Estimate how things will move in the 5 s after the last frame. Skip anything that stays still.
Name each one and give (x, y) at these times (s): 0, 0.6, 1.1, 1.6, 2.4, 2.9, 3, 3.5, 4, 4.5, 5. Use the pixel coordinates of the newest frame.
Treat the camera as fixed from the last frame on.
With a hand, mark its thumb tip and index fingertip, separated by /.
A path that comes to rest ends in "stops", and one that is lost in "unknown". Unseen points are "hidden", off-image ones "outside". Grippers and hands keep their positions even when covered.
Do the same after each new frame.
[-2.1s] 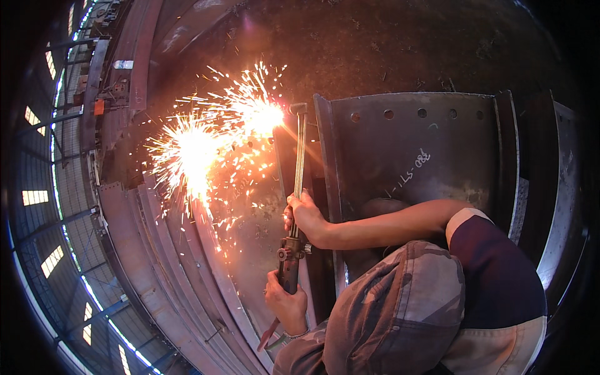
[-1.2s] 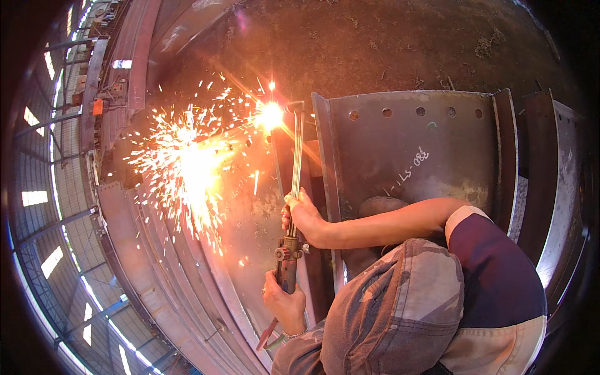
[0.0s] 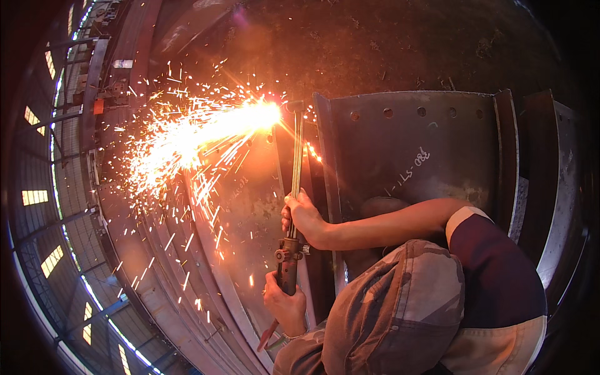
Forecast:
gas cutting torch with hoses: (294, 204) (293, 203) (279, 201) (250, 207) (255, 209) (272, 208) (274, 207) (288, 189) (256, 213) (184, 264) (139, 281)
left hand: (293, 286)/(279, 275) (291, 286)/(278, 275) (285, 288)/(263, 275) (271, 285)/(249, 276) (273, 291)/(251, 282) (273, 296)/(254, 288) (279, 294)/(257, 287) (289, 261)/(269, 259) (280, 272)/(252, 268) (235, 293)/(205, 289) (192, 306)/(175, 302)
right hand: (286, 199)/(286, 200) (283, 199)/(285, 201) (269, 201)/(268, 204) (250, 219)/(255, 223) (254, 217)/(259, 229) (259, 223)/(274, 233) (262, 223)/(274, 233) (286, 191)/(291, 200) (254, 196)/(265, 200) (151, 249)/(175, 237) (107, 280)/(127, 263)

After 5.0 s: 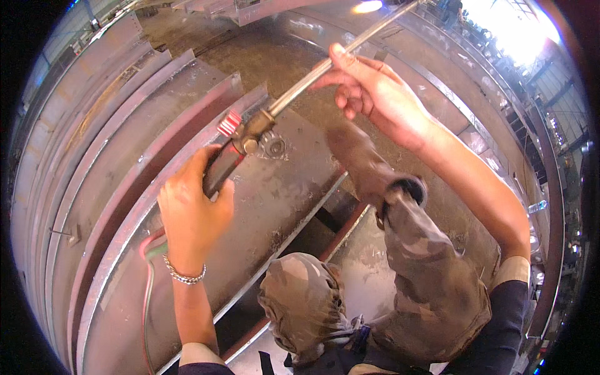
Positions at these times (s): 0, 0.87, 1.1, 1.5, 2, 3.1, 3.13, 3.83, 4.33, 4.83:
gas cutting torch with hoses: (295, 91) (222, 54) (232, 52) (268, 78) (241, 82) (218, 88) (219, 91) (243, 129) (234, 94) (231, 109)
left hand: (223, 181)/(217, 152) (192, 105)/(191, 97) (207, 86)/(205, 83) (225, 107)/(226, 102) (181, 100)/(188, 97) (109, 97)/(109, 101) (113, 95)/(112, 98) (230, 80)/(234, 82) (244, 75)/(245, 86) (235, 85)/(231, 95)
right hand: (336, 45)/(316, 73) (242, 32)/(236, 46) (228, 72)/(229, 76) (206, 92)/(215, 99) (191, 106)/(196, 106) (185, 101)/(186, 110) (185, 103)/(186, 113) (198, 132)/(205, 139) (195, 127)/(200, 132) (173, 142)/(178, 150)

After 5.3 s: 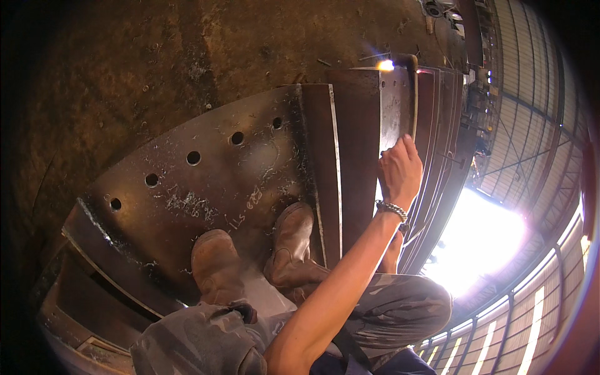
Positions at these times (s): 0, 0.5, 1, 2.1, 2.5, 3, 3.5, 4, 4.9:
gas cutting torch with hoses: (411, 150) (372, 150) (383, 148) (351, 138) (365, 137) (404, 152) (373, 148) (410, 147) (409, 130)
left hand: (406, 135)/(409, 151) (370, 128)/(372, 139) (382, 128)/(382, 140) (359, 119)/(340, 122) (374, 118)/(359, 121) (420, 143)/(402, 133) (380, 93)/(378, 92) (380, 21)/(380, 19) outside
right hand: (375, 233)/(378, 225) (362, 230)/(371, 214) (367, 234)/(379, 215) (360, 216)/(368, 197) (363, 217)/(371, 202) (375, 221)/(387, 208) (360, 203)/(366, 196) (389, 189)/(388, 184) (389, 173)/(392, 168)

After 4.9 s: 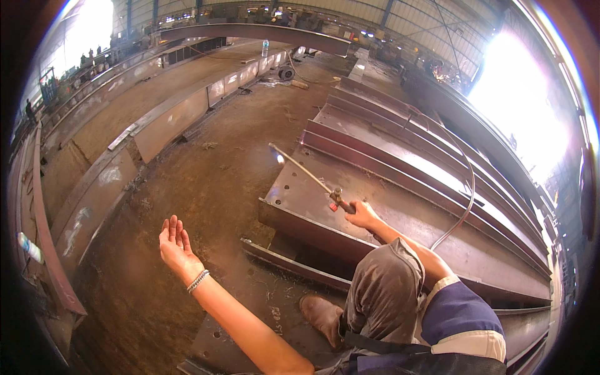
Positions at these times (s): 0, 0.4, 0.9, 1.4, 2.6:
gas cutting torch with hoses: (321, 184) (338, 164) (333, 176) (324, 182) (322, 207)
right hand: (346, 216)/(349, 209) (350, 199)/(349, 191) (349, 209)/(352, 204) (348, 217)/(351, 211) (353, 235)/(350, 226)

